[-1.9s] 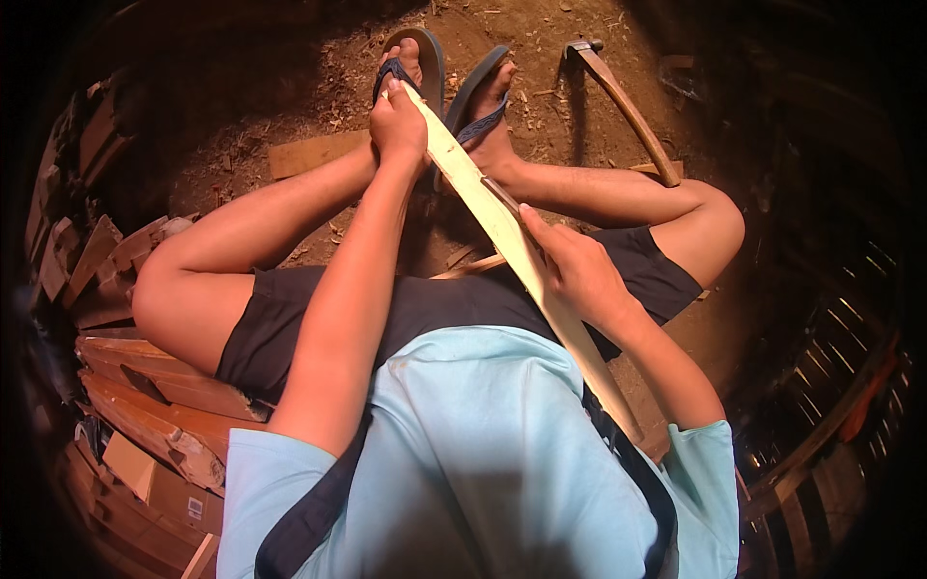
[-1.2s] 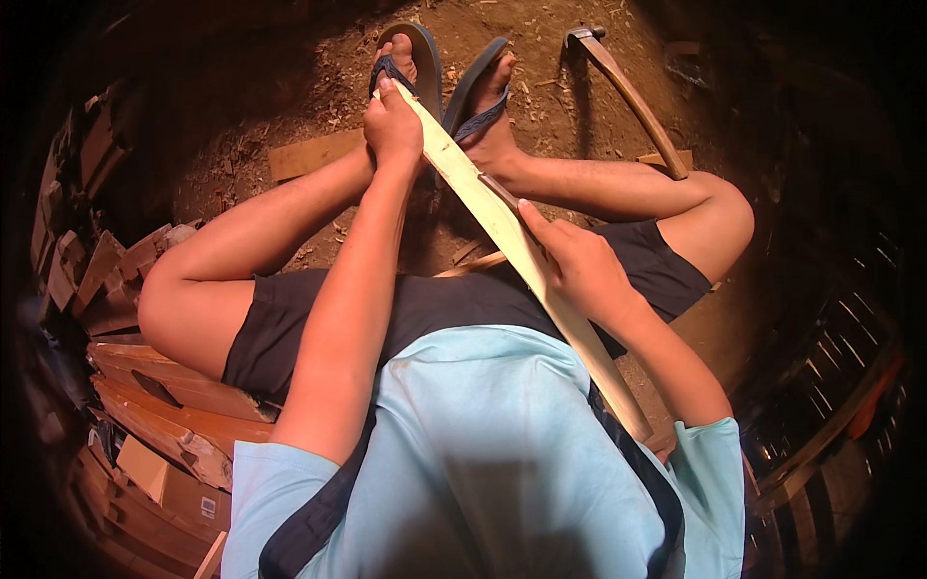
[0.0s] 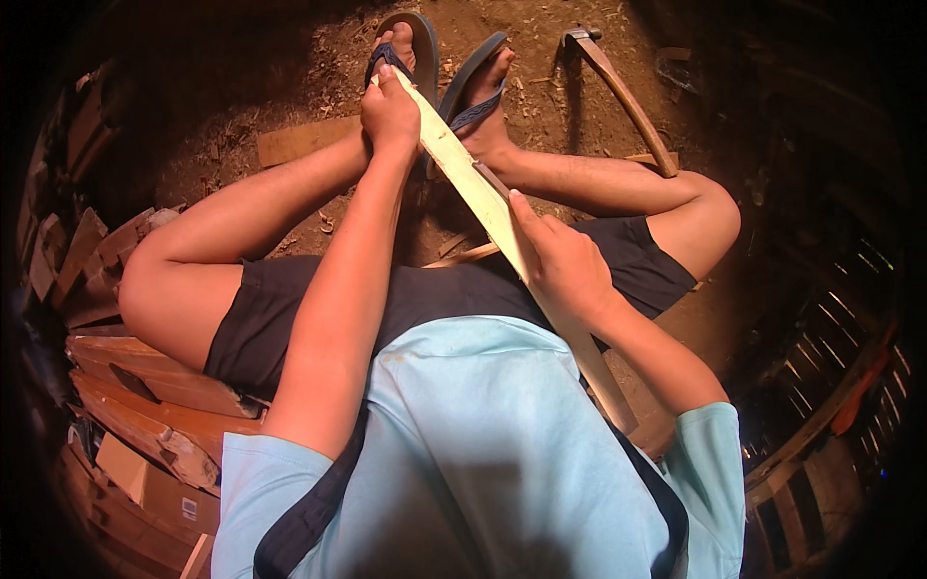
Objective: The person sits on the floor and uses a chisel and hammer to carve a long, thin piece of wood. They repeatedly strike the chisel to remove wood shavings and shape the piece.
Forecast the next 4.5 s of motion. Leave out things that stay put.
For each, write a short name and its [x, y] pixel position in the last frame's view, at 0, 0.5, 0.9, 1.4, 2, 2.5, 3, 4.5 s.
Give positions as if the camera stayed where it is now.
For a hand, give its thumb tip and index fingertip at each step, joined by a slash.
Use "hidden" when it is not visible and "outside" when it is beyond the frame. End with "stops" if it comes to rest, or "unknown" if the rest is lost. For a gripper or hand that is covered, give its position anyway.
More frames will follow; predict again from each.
long pale wood strip: [504, 232] [506, 230] [501, 230] [502, 234] [469, 209] [447, 224] [716, 181] [236, 167]
blue-handled chisel: [504, 191] [510, 196] [506, 196] [509, 201] [514, 252] [508, 271] [775, 37] [598, 91]
left hand: [385, 66]/[399, 83] [381, 70]/[407, 77] [379, 74]/[403, 84] [375, 71]/[402, 81] [319, 68]/[390, 56] [288, 83]/[355, 61] [609, 183]/[606, 168] [209, 470]/[84, 348]
right hand: [536, 252]/[514, 194] [546, 254]/[521, 199] [549, 255]/[520, 198] [549, 260]/[524, 205] [524, 309]/[519, 242] [522, 348]/[515, 264] [743, 77]/[741, 44] [621, 87]/[580, 16]

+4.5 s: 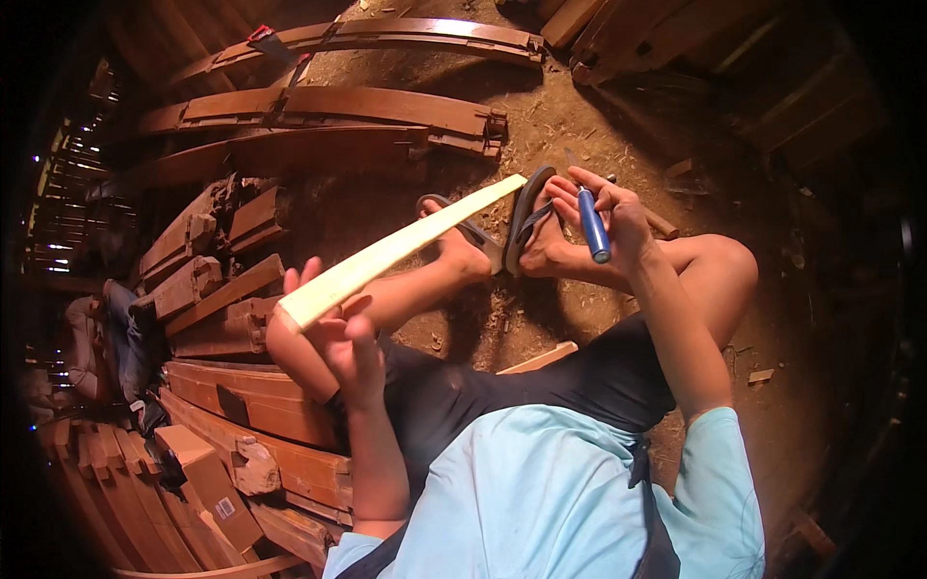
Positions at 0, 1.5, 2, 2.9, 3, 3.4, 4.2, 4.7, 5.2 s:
long pale wood strip: [401, 243] [429, 312] [471, 342] stops
blue-handled chisel: [588, 210] [524, 271] [489, 273] [448, 241] [453, 243] [475, 260] [451, 232] stops
claw hammer with wooden handle: [659, 223] [659, 223] [659, 223] [590, 188] [583, 205] [573, 255] [576, 274] [567, 278] [562, 282]
left hand: [347, 323]/[295, 271] [439, 322]/[450, 261] [499, 291]/[502, 257] [438, 241]/[433, 239] [435, 238]/[435, 241] [494, 257]/[475, 255] [469, 225]/[454, 219] [466, 227]/[457, 229] [464, 229]/[455, 232]
right hand: [593, 201]/[570, 169] [517, 265]/[511, 237] [513, 268]/[509, 252] [591, 195]/[586, 197] [576, 207]/[575, 215] [562, 261]/[560, 256] [564, 281]/[564, 274] [556, 285]/[557, 275] [549, 289]/[551, 280]

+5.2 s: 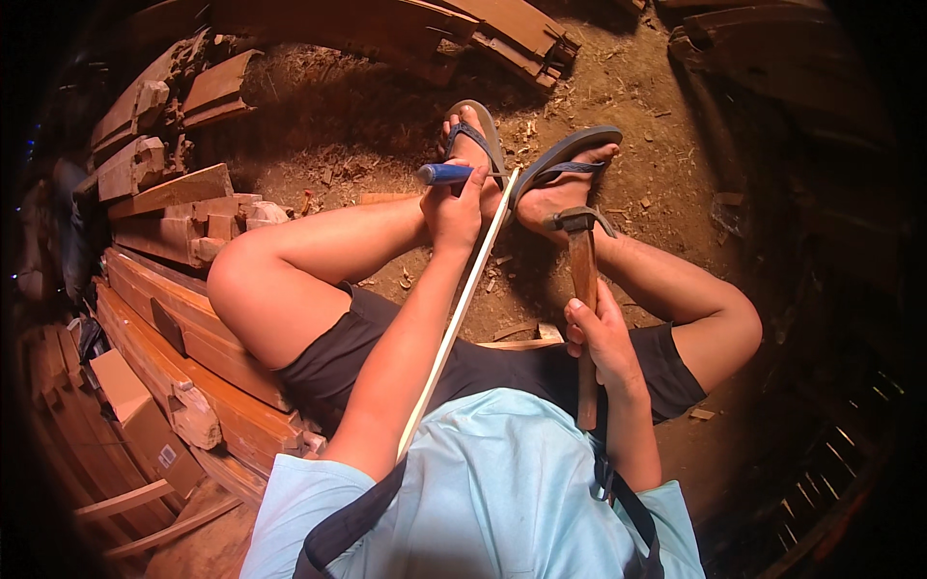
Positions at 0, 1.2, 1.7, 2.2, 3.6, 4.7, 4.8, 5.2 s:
blue-handled chisel: [461, 174] [426, 181] [448, 180] [448, 183] [479, 192] hidden hidden [494, 215]
claw hammer with wooden handle: [585, 292] [486, 260] [511, 244] [563, 255] [593, 225] [528, 228] [526, 236] [520, 307]
left hand: [481, 169]/[467, 167] [438, 172]/[429, 174] [469, 171]/[467, 171] [464, 171]/[453, 171] [503, 187]/[488, 183] [522, 188]/[505, 180] [517, 184]/[501, 178] [508, 206]/[494, 202]
right hand: [570, 300]/[571, 279] [456, 256]/[482, 239] [487, 247]/[510, 212] [557, 229]/[560, 230] [584, 244]/[583, 213] [545, 264]/[531, 213] [539, 266]/[525, 212] [525, 337]/[515, 284]

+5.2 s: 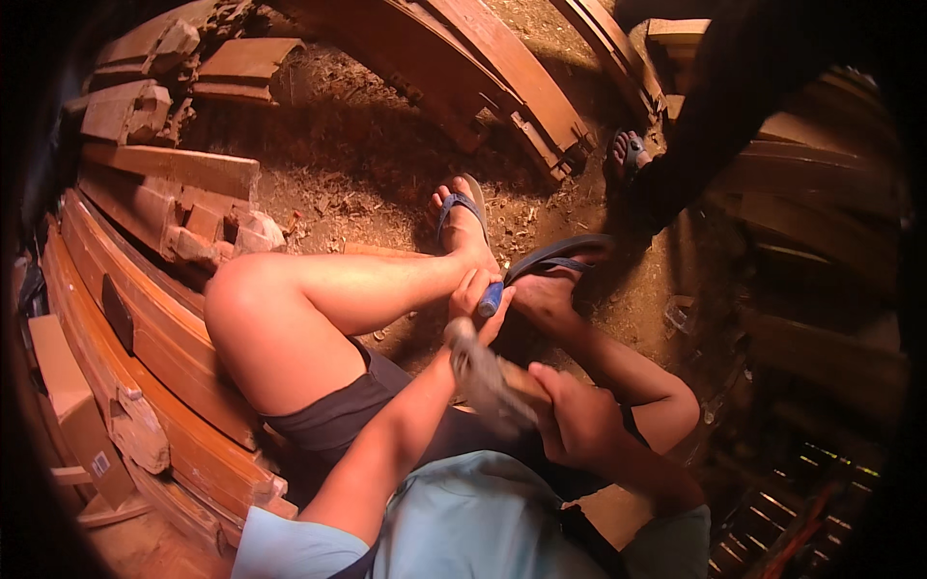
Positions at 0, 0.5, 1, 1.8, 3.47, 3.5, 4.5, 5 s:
long pale wood strip: [452, 393] [452, 393] [452, 393] [452, 393] [449, 388] [444, 384] [478, 391] [520, 390]
blue-handled chisel: [494, 294] [492, 295] [490, 296] [492, 305] [478, 279] [473, 279] [485, 301] [493, 308]
claw hammer with wooden handle: [524, 385] [529, 344] [538, 385] [530, 382] [580, 330] stops
left hand: [508, 288]/[497, 282] [511, 295]/[500, 287] [504, 291]/[491, 285] [508, 298]/[493, 291] [497, 275]/[479, 265] [496, 276]/[478, 266] [502, 304]/[494, 289] [510, 308]/[507, 296]
right hand: [530, 411]/[528, 366] [541, 382]/[541, 335] [549, 411]/[552, 363] [543, 411]/[546, 361] [481, 312]/[469, 314] [477, 307]/[465, 309] [463, 311]/[445, 311] [483, 322]/[481, 325]

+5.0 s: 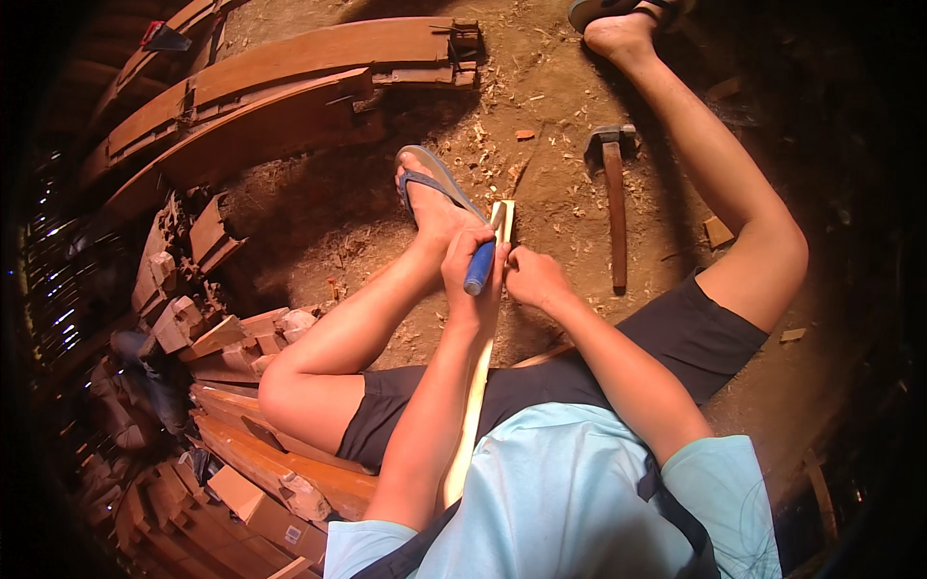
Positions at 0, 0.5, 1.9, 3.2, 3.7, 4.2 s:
blue-handled chisel: [484, 258] [485, 248] [491, 259] [488, 249] [471, 262] [455, 265]
claw hammer with wooden handle: [616, 203] [617, 189] [560, 333] [533, 377] [546, 340] [543, 329]
left hand: [503, 244]/[490, 236] [499, 235]/[487, 231] [505, 243]/[490, 246] [498, 233]/[485, 240] [490, 241]/[482, 243] [479, 238]/[474, 235]
right hand: [508, 263]/[516, 263] [601, 216]/[630, 201] [605, 341]/[607, 329] [590, 363]/[581, 351] [595, 341]/[584, 324] [575, 338]/[572, 321]

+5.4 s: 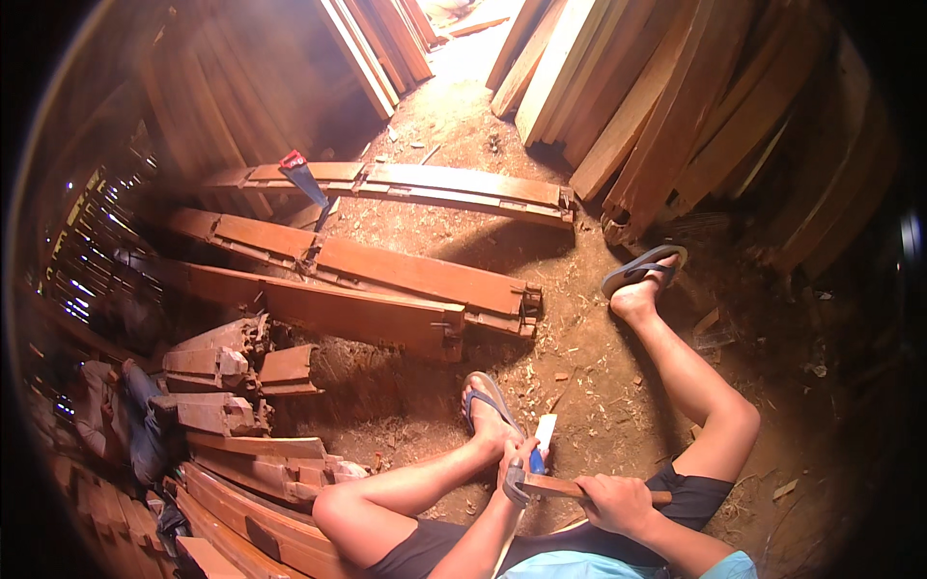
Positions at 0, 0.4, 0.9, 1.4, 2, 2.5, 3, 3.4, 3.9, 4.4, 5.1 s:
long pale wood strip: [519, 514] [519, 514] [519, 514] [519, 514] [519, 514] [519, 514] [519, 514] [519, 514] [500, 514] [505, 508] [503, 496]
blue-handled chisel: [535, 459] [535, 458] [525, 447] [542, 455] [540, 456] [499, 430] [494, 407] [464, 368] [538, 437] [536, 429] [467, 388]
claw hammer with wooden handle: [565, 488] [567, 495] [604, 445] [604, 451] [625, 493] [631, 505] [615, 489] [607, 489] [602, 496] [605, 489] [582, 476]
left hand: [543, 453]/[536, 442] [540, 447]/[530, 446] [544, 440]/[538, 434] [556, 452]/[551, 445] [562, 456]/[558, 451] [521, 424]/[513, 418] [505, 397]/[501, 396] [489, 371]/[485, 379] [530, 447]/[527, 438] [528, 437]/[528, 428] [483, 373]/[487, 370]
right hand: [583, 498]/[583, 487] [589, 504]/[584, 489] [608, 467]/[615, 447] [606, 472]/[611, 451] [603, 531]/[606, 516] [609, 543]/[614, 525] [599, 528]/[601, 515] [593, 523]/[594, 514] [589, 531]/[591, 517] [592, 525]/[593, 515] [578, 505]/[580, 492]

